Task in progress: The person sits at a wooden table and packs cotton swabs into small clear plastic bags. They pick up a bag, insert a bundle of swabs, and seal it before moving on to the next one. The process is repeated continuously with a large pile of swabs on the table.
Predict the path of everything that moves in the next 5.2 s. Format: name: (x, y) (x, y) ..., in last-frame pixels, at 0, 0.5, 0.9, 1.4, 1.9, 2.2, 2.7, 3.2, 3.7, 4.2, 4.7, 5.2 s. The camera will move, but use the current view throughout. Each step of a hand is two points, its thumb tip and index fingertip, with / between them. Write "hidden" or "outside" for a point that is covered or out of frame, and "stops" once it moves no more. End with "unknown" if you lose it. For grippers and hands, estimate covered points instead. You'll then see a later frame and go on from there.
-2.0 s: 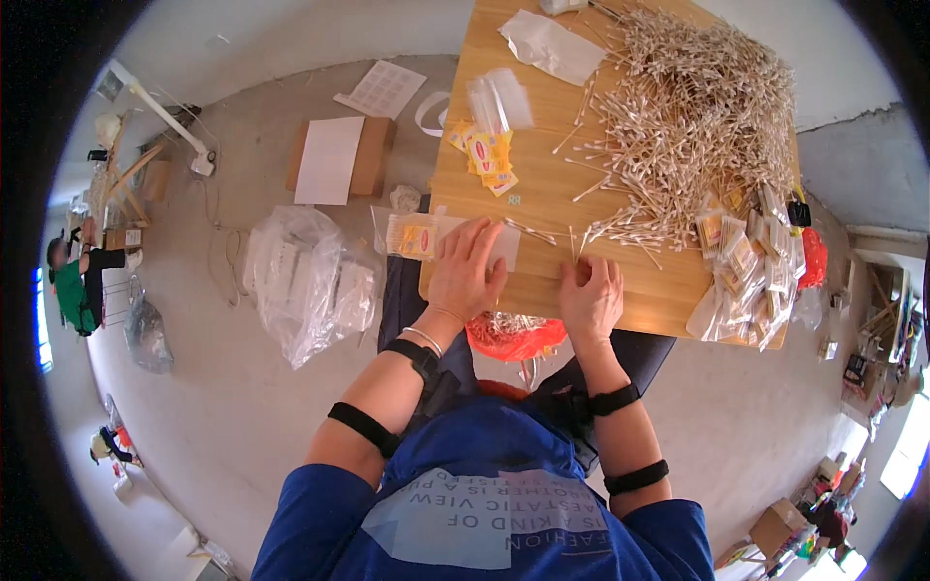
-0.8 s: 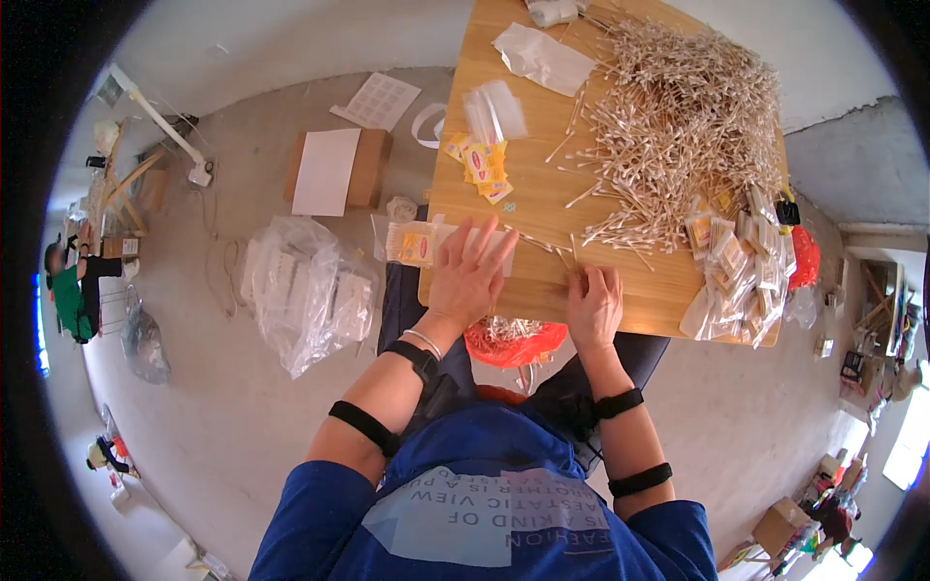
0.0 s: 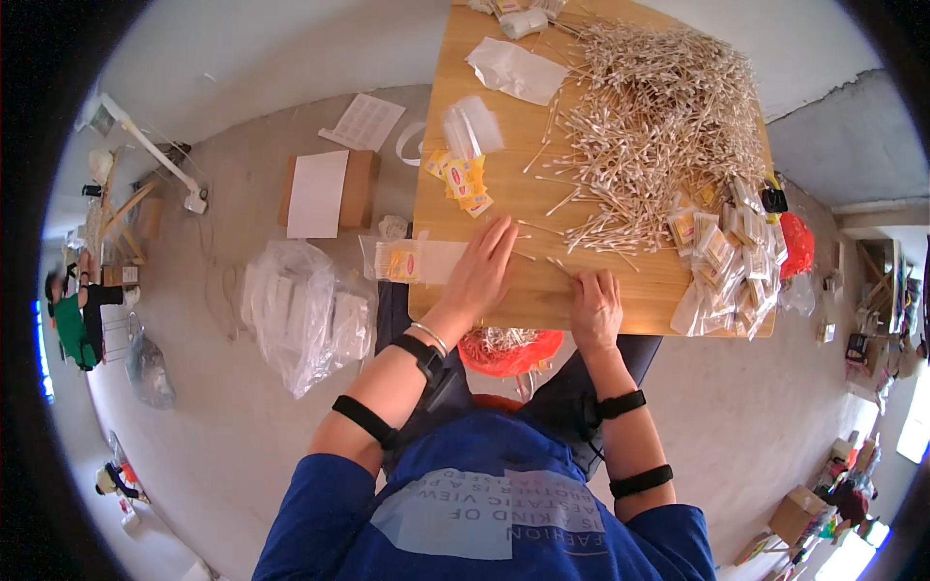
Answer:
bundle of cotton swabs: (535, 260) (519, 262) (520, 271) (517, 271) (507, 261) (513, 273) stops
single cotton swab: hidden hidden hidden hidden hidden (560, 236) (560, 228) (523, 244) (517, 246) (523, 246) (522, 242) hidden
left hand: (506, 261)/(514, 228) (505, 277)/(513, 249) (507, 283)/(512, 256) (507, 281)/(512, 257) (504, 274)/(494, 235) (510, 278)/(505, 244) (509, 283)/(510, 264) (511, 284)/(509, 261) (509, 281)/(501, 255) (509, 281)/(503, 259) (508, 282)/(505, 265) (505, 279)/(502, 268)
right hand: (578, 285)/(578, 279) (528, 284)/(522, 274) (544, 259)/(538, 247) (570, 210)/(569, 201) (529, 243)/(530, 236) (531, 310)/(536, 302) (550, 247)/(565, 244) (540, 253)/(541, 245) (532, 259)/(536, 253) (554, 282)/(556, 278) (531, 256)/(539, 252) (562, 308)/(565, 302)

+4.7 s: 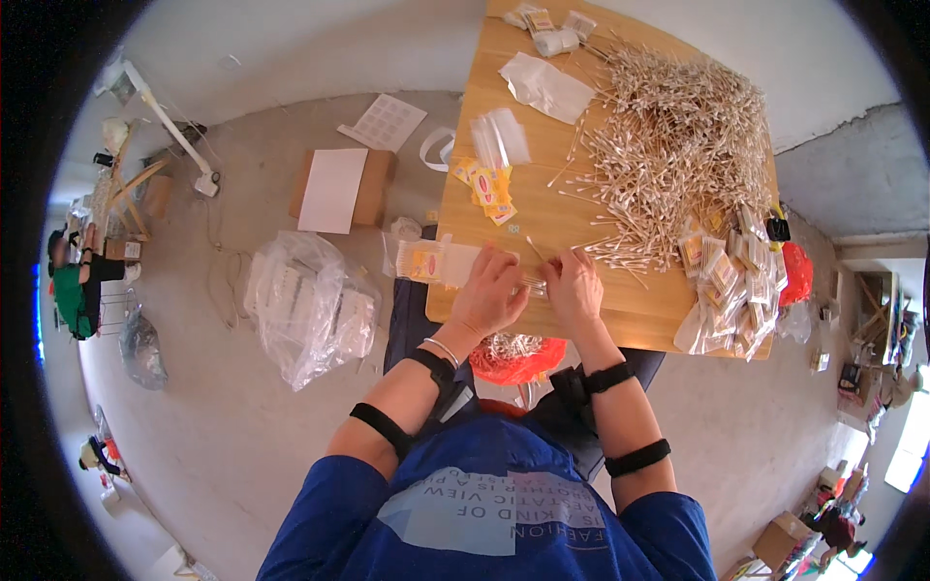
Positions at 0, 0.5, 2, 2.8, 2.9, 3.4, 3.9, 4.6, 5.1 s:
left hand: (523, 291)/(522, 274) (521, 287)/(519, 276) (491, 272)/(492, 234) (527, 291)/(531, 260) (530, 293)/(533, 264) (526, 292)/(529, 270) (523, 285)/(522, 259) (523, 289)/(526, 267) (537, 279)/(531, 260)
right hand: (546, 267)/(554, 265) (572, 320)/(576, 314) (548, 304)/(539, 275) (577, 287)/(580, 258) (606, 277)/(609, 252) (556, 261)/(558, 253) (597, 252)/(598, 233) (579, 279)/(582, 269) (555, 282)/(560, 278)

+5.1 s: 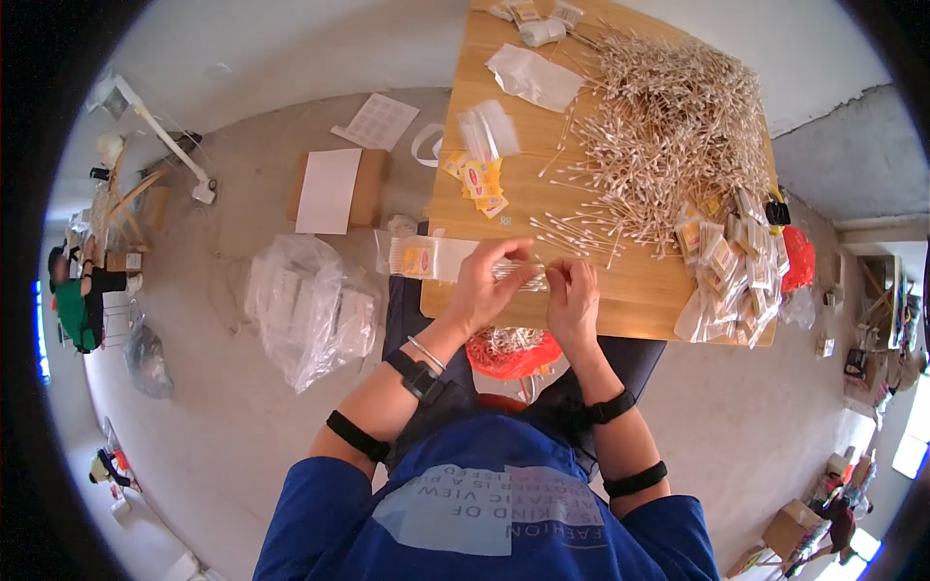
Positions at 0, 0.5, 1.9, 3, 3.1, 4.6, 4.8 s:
bundle of cotton swabs: (523, 275) (518, 282) (542, 319) (545, 326) (546, 326) (515, 274) (513, 278)
left hand: (531, 271)/(524, 252) (541, 290)/(543, 278) (553, 320)/(564, 310) (557, 308)/(573, 314) (557, 308)/(574, 315) (508, 297)/(502, 249) (511, 296)/(502, 243)
right hand: (549, 273)/(555, 269) (542, 304)/(550, 298) (564, 337)/(556, 330) (558, 342)/(553, 340) (558, 342)/(553, 340) (534, 257)/(533, 249) (534, 280)/(531, 264)

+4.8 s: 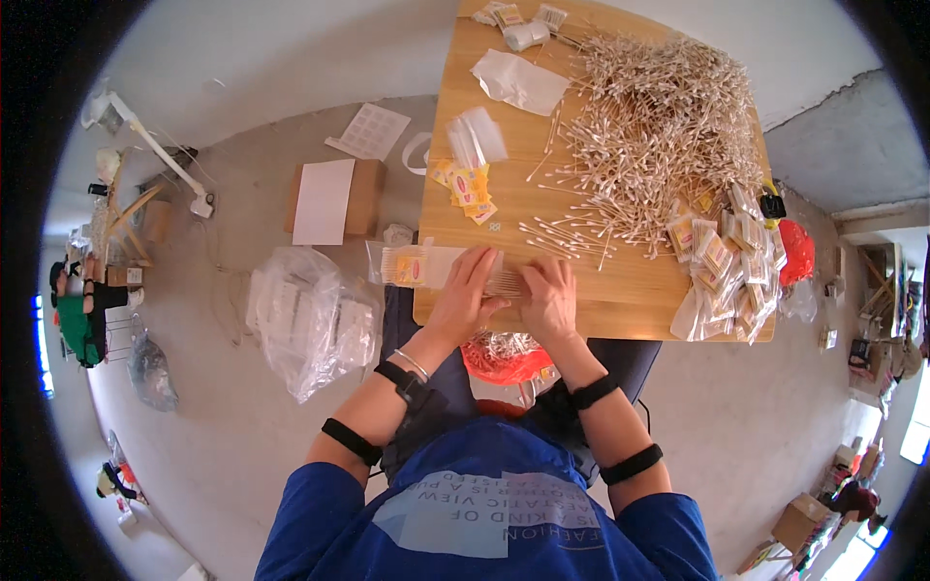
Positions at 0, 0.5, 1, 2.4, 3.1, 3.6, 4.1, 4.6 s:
bundle of cotton swabs: (506, 283) (516, 284) (516, 278) (499, 279) (499, 278) (491, 271) (494, 274) (486, 271)
left hand: (504, 301)/(493, 249) (511, 304)/(504, 260) (516, 310)/(490, 244) (470, 269)/(467, 236) (469, 270)/(470, 236) (457, 262)/(469, 231) (466, 264)/(474, 230) (451, 256)/(468, 228)
right hand: (527, 285)/(523, 268) (556, 264)/(555, 256) (541, 250)/(542, 241) (525, 271)/(525, 256) (521, 272)/(527, 237) (496, 298)/(515, 246) (506, 272)/(520, 234) (480, 312)/(501, 259)

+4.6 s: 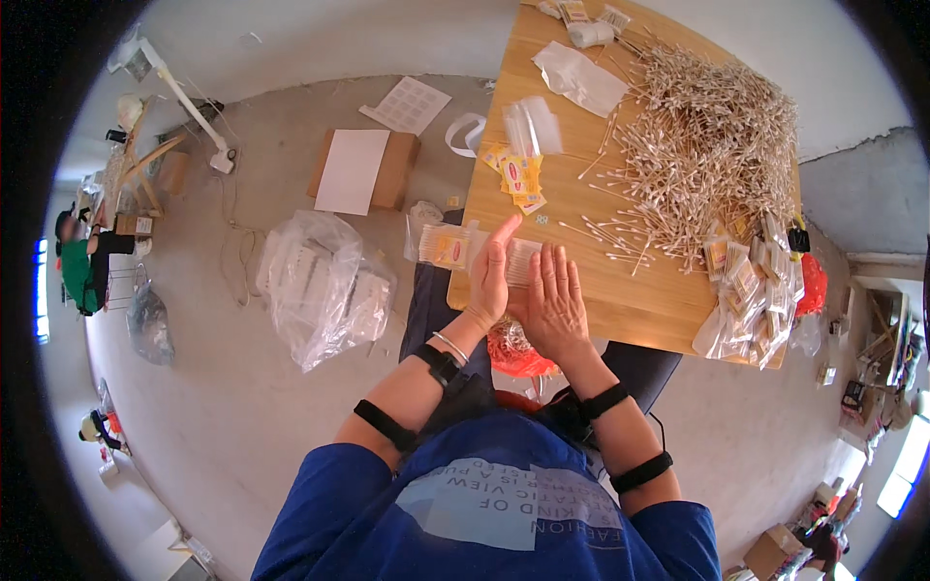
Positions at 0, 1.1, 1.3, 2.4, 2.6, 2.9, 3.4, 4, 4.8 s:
left hand: (496, 243)/(513, 216) (504, 248)/(516, 220) (497, 244)/(511, 217) (491, 249)/(505, 219) (487, 250)/(500, 220) (490, 252)/(504, 219) (490, 253)/(503, 220) (506, 245)/(514, 222) (496, 281)/(493, 254)
right hand: (512, 303)/(541, 253) (502, 299)/(532, 252) (503, 300)/(531, 253) (545, 263)/(555, 231) (542, 265)/(539, 238) (541, 270)/(545, 242) (544, 266)/(543, 259) (552, 265)/(554, 261) (541, 351)/(548, 338)

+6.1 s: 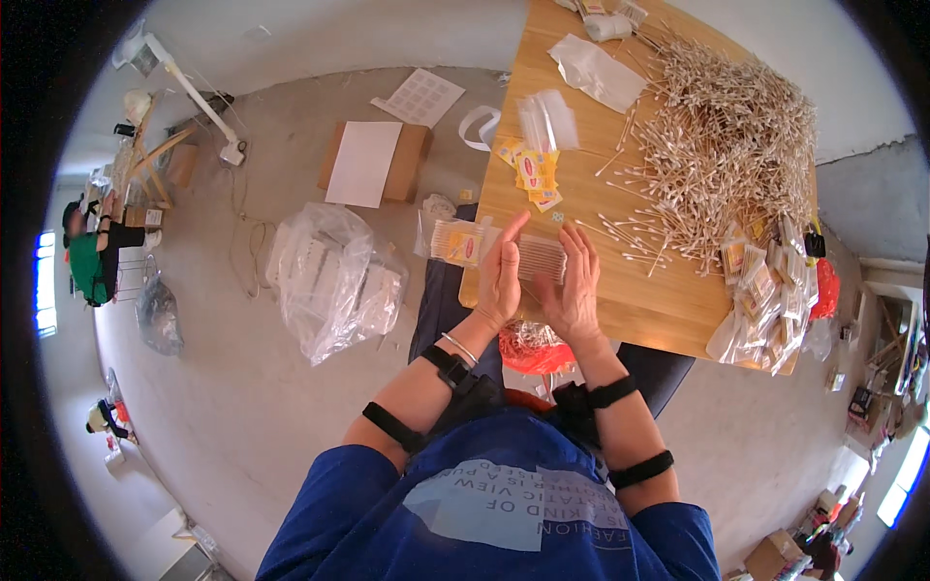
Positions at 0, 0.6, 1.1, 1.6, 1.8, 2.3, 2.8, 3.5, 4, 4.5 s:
left hand: (509, 242)/(523, 215) (510, 241)/(523, 215) (505, 240)/(524, 215) (510, 240)/(523, 215) (509, 240)/(522, 215) (505, 238)/(524, 214) (508, 239)/(522, 213) (511, 242)/(523, 213) (511, 243)/(524, 214) (513, 285)/(511, 263)
right hand: (542, 271)/(564, 230) (556, 259)/(558, 231) (546, 291)/(555, 243) (554, 261)/(558, 234) (544, 265)/(546, 237) (551, 283)/(562, 238) (533, 277)/(541, 246) (513, 288)/(538, 242) (517, 294)/(538, 249) (510, 294)/(540, 242)

